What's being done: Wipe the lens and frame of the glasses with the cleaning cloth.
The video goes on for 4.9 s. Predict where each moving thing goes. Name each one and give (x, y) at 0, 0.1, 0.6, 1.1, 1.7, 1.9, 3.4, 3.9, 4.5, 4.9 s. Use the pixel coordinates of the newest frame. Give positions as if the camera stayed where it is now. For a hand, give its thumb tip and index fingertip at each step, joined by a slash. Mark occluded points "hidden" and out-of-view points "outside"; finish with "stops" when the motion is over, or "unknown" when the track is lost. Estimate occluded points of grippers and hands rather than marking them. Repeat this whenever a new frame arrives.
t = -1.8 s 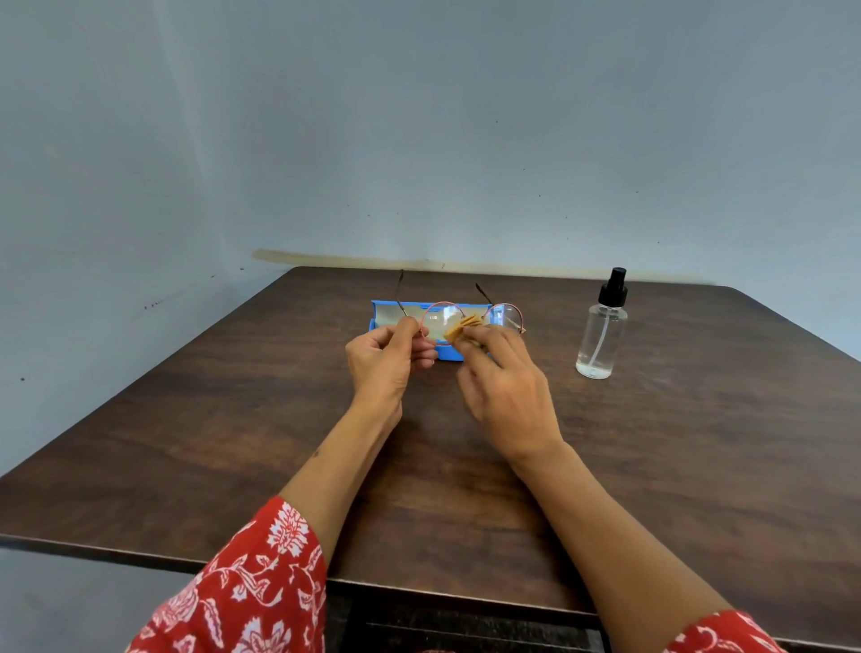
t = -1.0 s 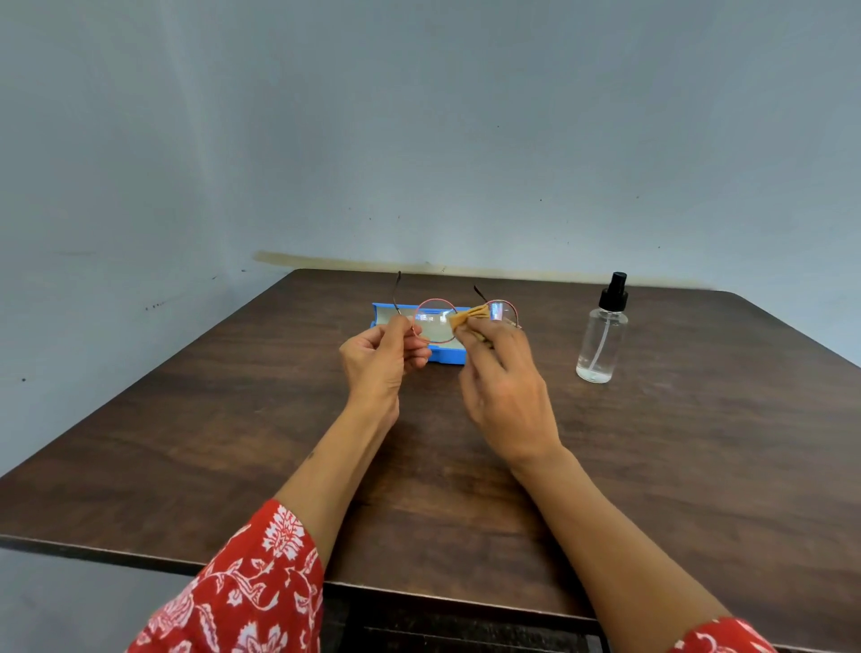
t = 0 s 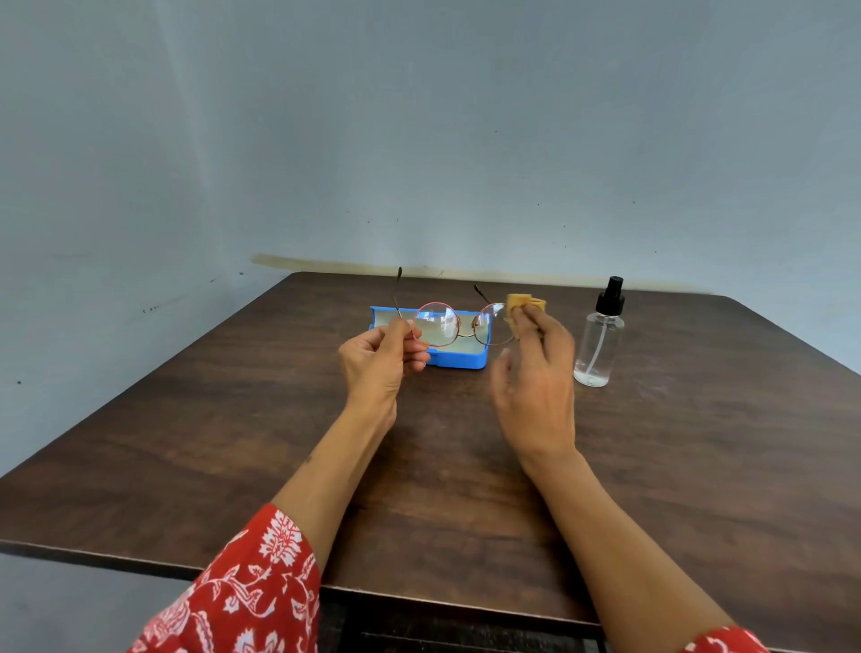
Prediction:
yellow cleaning cloth: (523, 308) (524, 308) (498, 310) (479, 316) (520, 316) (487, 315) (473, 324) (508, 321) (496, 319) (509, 317)
right hand: (515, 349)/(519, 307) (515, 350)/(522, 307) (496, 356)/(494, 315) (484, 361)/(475, 324) (510, 357)/(515, 317) (488, 361)/(483, 322) (474, 369)/(467, 329) (498, 363)/(499, 325) (491, 363)/(489, 323) (501, 360)/(505, 319)

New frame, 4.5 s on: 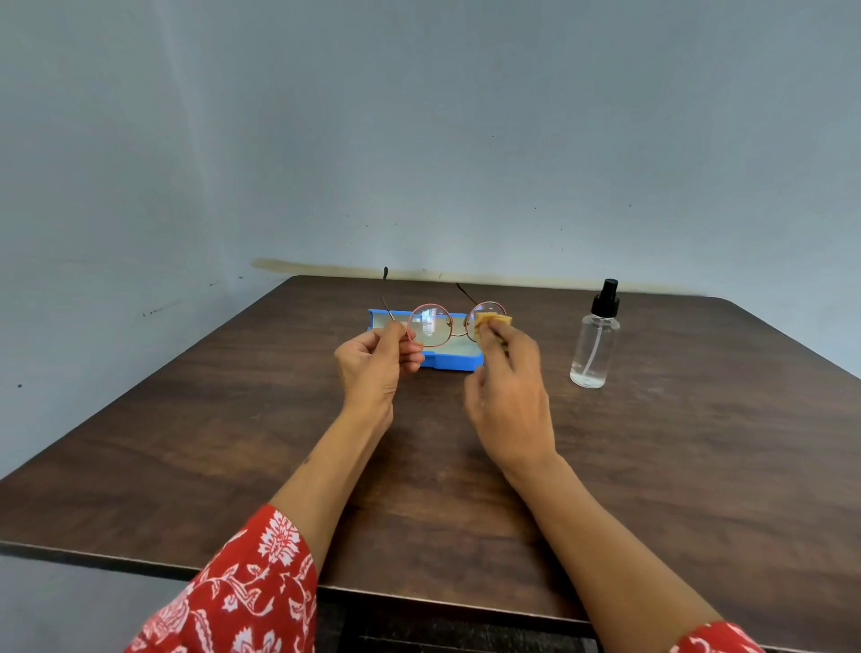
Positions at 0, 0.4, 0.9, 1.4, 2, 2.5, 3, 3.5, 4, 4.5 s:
thin metal-framed glasses: (459, 324) (459, 326) (463, 329) (457, 325) (453, 319) (458, 324) (462, 328) (453, 322) (454, 323) (483, 361)
yellow cleaning cloth: (492, 322) (505, 320) (489, 315) (469, 321) (497, 325) (510, 316) (512, 313) (467, 324) (483, 320) (541, 363)
left hand: (401, 327)/(414, 336) (403, 327)/(415, 335) (405, 330)/(418, 338) (400, 327)/(414, 336) (397, 325)/(409, 332) (401, 325)/(413, 333) (403, 328)/(416, 336) (394, 325)/(407, 333) (395, 326)/(410, 332) (428, 336)/(433, 347)
right hand: (487, 365)/(485, 325) (498, 362)/(501, 322) (489, 360)/(484, 322) (473, 365)/(465, 328) (494, 361)/(491, 326) (505, 359)/(507, 319) (507, 359)/(509, 320) (476, 367)/(466, 331) (491, 365)/(479, 323) (549, 363)/(544, 351)

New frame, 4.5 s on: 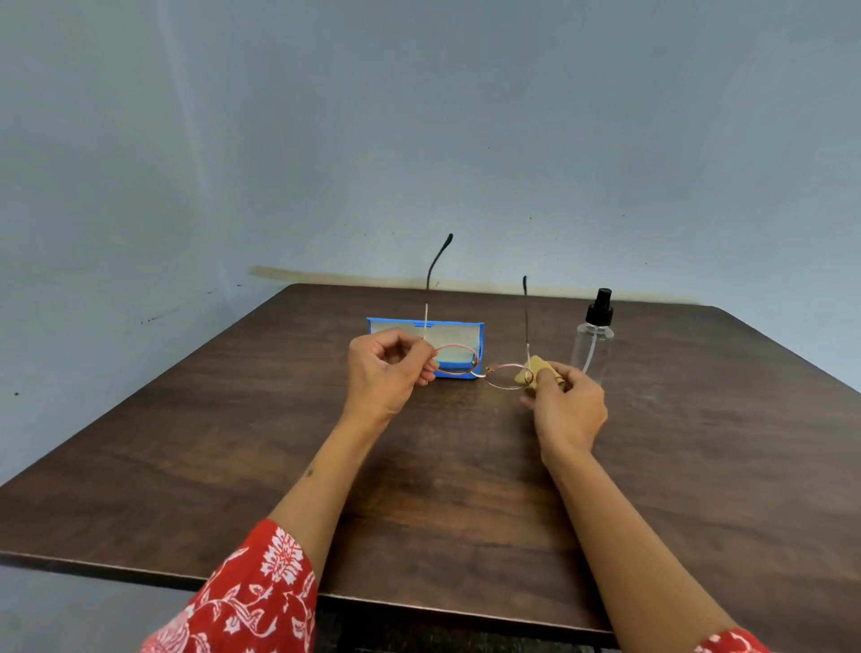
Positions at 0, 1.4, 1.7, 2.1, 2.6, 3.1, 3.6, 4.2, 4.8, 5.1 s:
thin metal-framed glasses: (480, 369) (492, 385) (487, 390) (496, 395) stops
yellow cleaning cloth: (537, 372) (533, 367) (530, 366) (549, 347) (561, 342) (556, 329) (549, 332) (549, 323) (551, 313) (542, 367)
left hand: (426, 345)/(430, 355) (449, 359)/(453, 361) (445, 374)/(446, 370) (451, 394)/(449, 386) stops
right hand: (545, 371)/(540, 359) (536, 360)/(537, 348) (532, 361)/(533, 346) (548, 348)/(557, 332) (561, 336)/(570, 321) (561, 320)/(558, 315) (559, 315)/(552, 319) (558, 304)/(554, 303) (555, 306)/(554, 297) (546, 355)/(545, 349)

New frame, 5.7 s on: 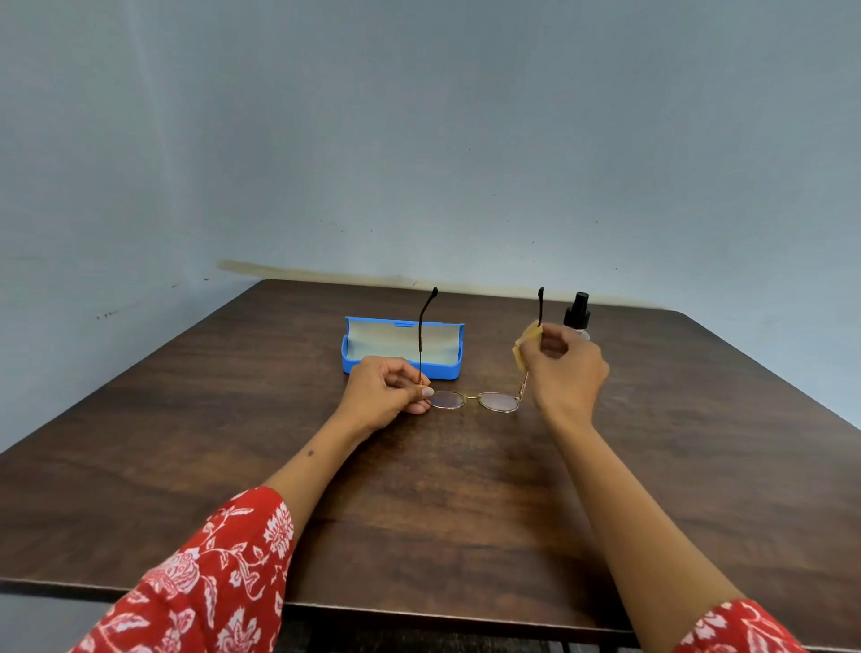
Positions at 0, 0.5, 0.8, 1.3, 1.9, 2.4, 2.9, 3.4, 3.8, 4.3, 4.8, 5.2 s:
yellow cleaning cloth: (527, 343) (517, 374) (527, 342) (537, 292) (459, 327) (417, 372) (413, 351) (413, 328) (413, 334) (413, 352) (412, 363) (421, 302)
left hand: (430, 394)/(428, 387) (429, 392)/(428, 385) (428, 393)/(427, 386) (429, 393)/(427, 386) (429, 392)/(425, 387) (419, 393)/(430, 383) (420, 397)/(425, 387) (425, 395)/(425, 391) (425, 394)/(425, 389) (422, 397)/(427, 389) (414, 400)/(428, 388) (426, 395)/(422, 389)
right hand: (531, 328)/(529, 329) (523, 358)/(519, 359) (533, 331)/(529, 328) (531, 295)/(534, 279) (459, 317)/(456, 311) (416, 361)/(422, 346) (413, 343)/(413, 329) (414, 321)/(410, 313) (416, 321)/(412, 317) (416, 340)/(413, 331) (415, 356)/(412, 342) (428, 295)/(427, 285)

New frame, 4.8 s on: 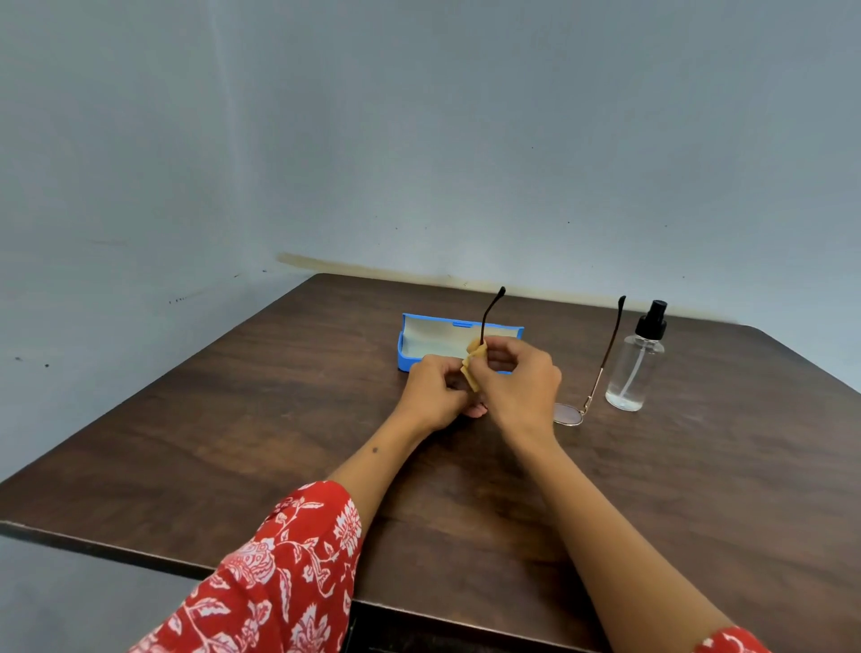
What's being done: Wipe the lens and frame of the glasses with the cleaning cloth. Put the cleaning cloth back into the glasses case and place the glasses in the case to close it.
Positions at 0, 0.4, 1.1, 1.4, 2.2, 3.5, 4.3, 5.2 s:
thin metal-framed glasses: (537, 407) (534, 406) (537, 409) (536, 408) (537, 405) (576, 426) stops
yellow cleaning cloth: (472, 364) (489, 301) (477, 351) (487, 310) (601, 397) (630, 413) (531, 409) (455, 404)
left hand: (470, 401)/(487, 390) (483, 398)/(481, 391) (476, 399)/(482, 393) (483, 398)/(484, 393) (491, 397)/(488, 391) (525, 414)/(524, 397) (499, 395)/(503, 392) (438, 392)/(451, 377)
right hand: (476, 357)/(473, 342) (496, 294)/(496, 283) (478, 344)/(479, 327) (488, 308)/(486, 297) (596, 389)/(594, 384) (635, 396)/(631, 387) (541, 404)/(533, 381) (467, 402)/(460, 412)

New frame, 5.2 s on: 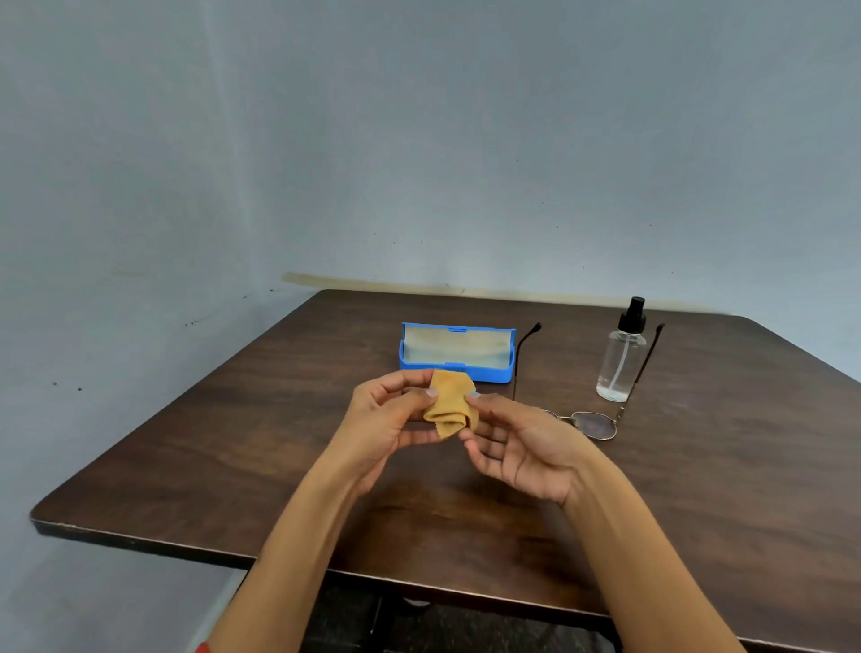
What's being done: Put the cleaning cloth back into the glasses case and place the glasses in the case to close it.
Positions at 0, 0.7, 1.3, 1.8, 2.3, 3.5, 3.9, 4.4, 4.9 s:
yellow cleaning cloth: (451, 403) (405, 409) (388, 398) (428, 349) (450, 346) (441, 362) stops
left hand: (434, 393)/(446, 379) (434, 395)/(451, 375) (374, 398)/(376, 404) (399, 347)/(386, 343) (419, 335)/(414, 340) (401, 357)/(398, 343) (406, 352)/(393, 344) (394, 345)/(388, 343) (527, 390)/(496, 368)
right hand: (460, 400)/(455, 410) (413, 357)/(410, 324) (415, 395)/(425, 395) (465, 340)/(473, 355) (484, 339)/(493, 348) (487, 352)/(486, 362) (482, 355)/(501, 347) (452, 356)/(454, 325) (581, 336)/(629, 301)

